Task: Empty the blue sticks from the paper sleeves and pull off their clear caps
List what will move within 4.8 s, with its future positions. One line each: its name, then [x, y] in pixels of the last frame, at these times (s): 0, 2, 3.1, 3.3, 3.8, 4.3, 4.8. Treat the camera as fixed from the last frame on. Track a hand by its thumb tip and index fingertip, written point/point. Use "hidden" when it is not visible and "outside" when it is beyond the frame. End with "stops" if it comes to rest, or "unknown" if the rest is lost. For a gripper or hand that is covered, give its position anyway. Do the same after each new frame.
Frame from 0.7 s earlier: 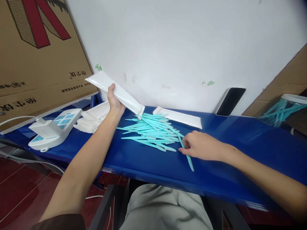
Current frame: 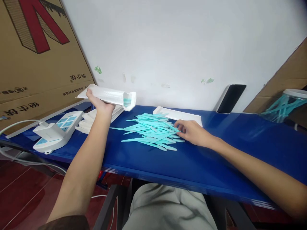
white paper sleeve: [108, 96] hidden [101, 102] [108, 109] stops
white paper sleeve: [178, 116] [178, 116] [175, 115] [177, 115] [179, 108] [173, 111] [188, 124]
right hand: [179, 133]/[175, 128] [167, 123]/[169, 124] [186, 125]/[179, 115] [190, 123]/[184, 117] [193, 114]/[191, 114] [193, 117]/[188, 110] [180, 126]/[185, 104]

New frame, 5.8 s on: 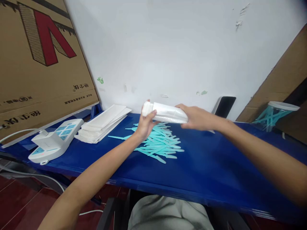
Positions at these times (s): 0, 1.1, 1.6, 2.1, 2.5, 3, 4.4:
white paper sleeve: [166, 112] [171, 114] [185, 113] [163, 113] [167, 116] [169, 114] [166, 116]
left hand: [156, 111]/[150, 99] [151, 120]/[152, 126] [152, 122]/[153, 125] [141, 112]/[146, 115] [147, 120]/[151, 116] [154, 112]/[156, 111] [148, 114]/[149, 113]
right hand: [182, 126]/[175, 111] [168, 109]/[174, 105] [183, 101]/[189, 105] [173, 120]/[168, 112] [176, 122]/[170, 111] [176, 125]/[177, 108] [174, 127]/[173, 119]

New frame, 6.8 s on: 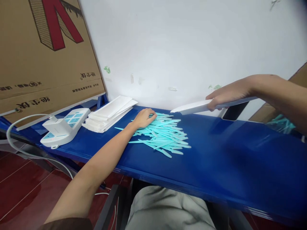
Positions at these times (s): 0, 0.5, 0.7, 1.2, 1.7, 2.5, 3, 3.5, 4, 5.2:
white paper sleeve: hidden [202, 93] [216, 108] [183, 118] [153, 97] [117, 106] [114, 107] stops
pile of blue sticks: [162, 134] [162, 134] [162, 134] [162, 134] [162, 134] [159, 125] [155, 126] [164, 125] [168, 125] [157, 118]
blue stick: hidden hidden hidden hidden hidden hidden hidden hidden [161, 136] [159, 129]
left hand: [157, 115]/[156, 117] [162, 116]/[162, 112] [168, 119]/[170, 101] [185, 145]/[190, 100] [139, 105]/[149, 90] [132, 117]/[131, 105] [149, 140]/[149, 119] [164, 131]/[168, 119] [168, 112]/[167, 110] [153, 102]/[154, 107]

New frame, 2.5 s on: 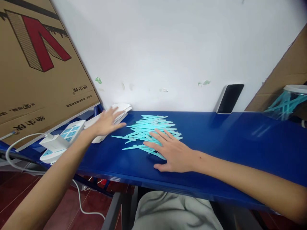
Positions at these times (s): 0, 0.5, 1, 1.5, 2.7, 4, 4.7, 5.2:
pile of blue sticks: [151, 130] [150, 130] [159, 128] [163, 127] [151, 122] [155, 120] stops
blue stick: hidden hidden hidden [157, 139] [154, 132] [167, 143] [171, 138] [172, 137]
left hand: [126, 124]/[125, 112] [145, 145]/[144, 124] [159, 134]/[162, 121] [161, 115]/[161, 112] [146, 106]/[149, 111] [170, 133]/[169, 135] [175, 139]/[175, 138] [181, 140]/[174, 142]
right hand: [155, 168]/[144, 144] [154, 145]/[152, 125] [167, 140]/[164, 124] [174, 139]/[171, 125] [151, 130]/[150, 118] [184, 141]/[184, 142] [188, 138]/[189, 139] [186, 139]/[189, 145]

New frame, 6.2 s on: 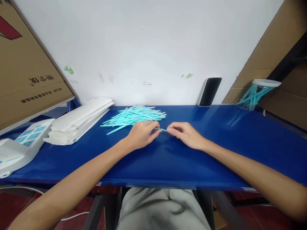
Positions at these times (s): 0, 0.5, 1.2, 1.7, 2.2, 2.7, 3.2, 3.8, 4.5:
blue stick: [154, 129] [158, 130] [165, 127] [198, 109] [201, 113] stops
blue stick: hidden hidden hidden hidden hidden [132, 124] [134, 128] [134, 129] [154, 131]
clear cap: hidden hidden hidden hidden hidden [142, 126] [143, 134] [146, 129] [168, 129]
left hand: [161, 131]/[158, 130] [163, 132]/[158, 132] [166, 130]/[165, 125] [148, 121]/[145, 125] [147, 124]/[146, 128] [137, 127]/[138, 126] [141, 133]/[140, 132] [141, 131]/[137, 131] [159, 133]/[157, 134]
right hand: [167, 129]/[167, 134] [167, 133]/[169, 135] [168, 128]/[170, 136] [194, 107]/[194, 111] [197, 112]/[194, 112] [198, 114]/[195, 115] [184, 116]/[187, 116] [177, 126]/[177, 131] [167, 136]/[170, 136]

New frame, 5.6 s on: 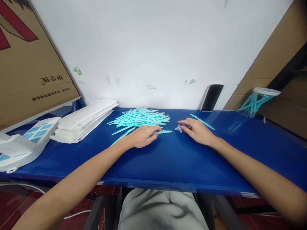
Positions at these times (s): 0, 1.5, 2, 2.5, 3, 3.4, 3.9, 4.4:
blue stick: [158, 132] [203, 119] [199, 120] [198, 117] stops
blue stick: [122, 137] [122, 137] [123, 138] [151, 142] [159, 135] [154, 129] [166, 127] [196, 120]
clear cap: hidden [131, 129] [134, 130] [160, 146] [174, 133] [180, 128] stops
left hand: [159, 135]/[162, 135] [131, 120]/[123, 128] [132, 136]/[124, 136] [157, 146]/[153, 147] [162, 138]/[160, 141] [158, 131]/[157, 133] [165, 126]/[165, 128] [150, 125]/[153, 120]
right hand: [181, 126]/[177, 124] [208, 122]/[208, 125] [200, 123]/[201, 124] [184, 124]/[180, 123] [176, 133]/[181, 139] [180, 129]/[177, 126] [169, 135]/[168, 141] [196, 119]/[194, 120]

